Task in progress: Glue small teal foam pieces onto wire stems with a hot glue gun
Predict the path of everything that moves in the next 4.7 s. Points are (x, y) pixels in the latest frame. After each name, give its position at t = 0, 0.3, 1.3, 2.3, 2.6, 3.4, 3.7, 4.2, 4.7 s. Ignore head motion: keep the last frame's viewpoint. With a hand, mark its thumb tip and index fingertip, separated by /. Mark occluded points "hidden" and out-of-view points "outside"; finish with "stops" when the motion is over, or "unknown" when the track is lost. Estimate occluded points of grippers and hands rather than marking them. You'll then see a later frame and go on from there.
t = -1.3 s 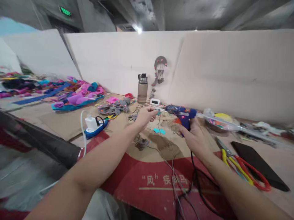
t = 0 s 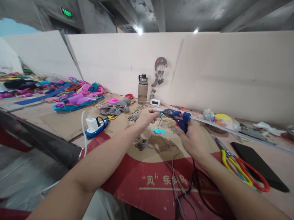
blue hot glue gun: (180, 117) (180, 117) (180, 117) (184, 116) (183, 126) (176, 127) stops
small teal foam piece on a gray stem: (160, 115) (160, 115) (161, 115) (159, 113) (162, 114) (171, 122) stops
left hand: (159, 114)/(157, 115) (159, 114)/(157, 115) (160, 114)/(157, 116) (159, 111)/(156, 113) (162, 113)/(160, 114) (171, 120)/(168, 122) (171, 121)/(170, 122) stops
right hand: (177, 124)/(177, 118) (177, 124)/(178, 118) (177, 124)/(177, 117) (180, 123)/(181, 122) (181, 129)/(184, 135) (175, 122)/(175, 124) (176, 121)/(176, 125) (177, 122)/(175, 127) (177, 124)/(177, 125)

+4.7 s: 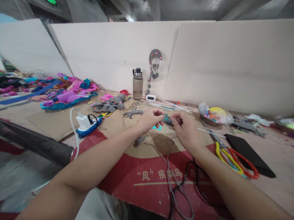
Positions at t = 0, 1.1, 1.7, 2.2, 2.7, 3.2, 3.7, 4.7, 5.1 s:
small teal foam piece on a gray stem: (166, 119) (169, 120) (170, 120) (168, 119) (170, 120) (170, 121) (172, 123) (168, 119) (169, 120)
left hand: (165, 117)/(166, 117) (169, 120)/(170, 120) (172, 124)/(173, 124) (167, 120)/(168, 121) (170, 120)/(171, 121) (171, 122)/(172, 123) (171, 123)/(173, 124) (168, 117)/(169, 118) (169, 120)/(172, 120)
right hand: (172, 118)/(172, 119) (173, 116)/(171, 123) (174, 114)/(174, 126) (171, 118)/(174, 115) (174, 117)/(175, 123) (173, 116)/(175, 126) (173, 115)/(175, 128) (172, 120)/(172, 118) (173, 120)/(172, 121)

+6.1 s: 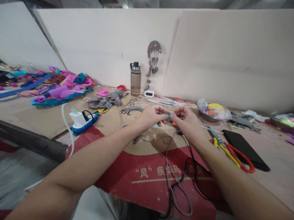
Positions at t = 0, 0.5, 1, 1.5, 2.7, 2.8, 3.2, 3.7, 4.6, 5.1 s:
right hand: (170, 116)/(175, 112) (170, 115)/(175, 113) (169, 116)/(174, 113) (170, 116)/(172, 117) stops

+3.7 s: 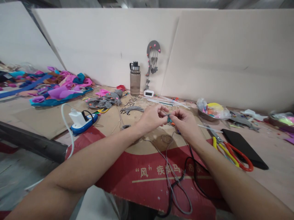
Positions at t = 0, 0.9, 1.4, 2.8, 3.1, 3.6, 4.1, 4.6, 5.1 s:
left hand: (167, 120)/(169, 114) (166, 119)/(168, 112) (168, 119)/(169, 112) (165, 115)/(165, 117) (167, 115)/(166, 118) (168, 115)/(166, 117) stops
right hand: (169, 115)/(171, 118) (169, 115)/(171, 117) (169, 114)/(171, 117) (169, 115)/(171, 112) (168, 118)/(169, 116) (169, 117)/(171, 112) (170, 116)/(170, 119) (171, 115)/(171, 120) (171, 115)/(173, 117)

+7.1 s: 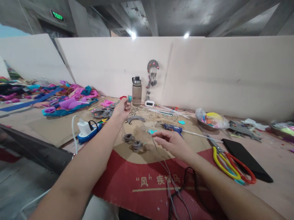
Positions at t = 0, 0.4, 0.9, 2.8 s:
small teal foam piece on a gray stem: (130, 98) (130, 100) (148, 110) (145, 110)
left hand: (130, 99)/(127, 99) (130, 100)/(126, 101) (148, 110)/(144, 111) (145, 109)/(143, 110)
right hand: (155, 139)/(152, 140) (169, 130)/(164, 133) (179, 124)/(177, 126) unknown

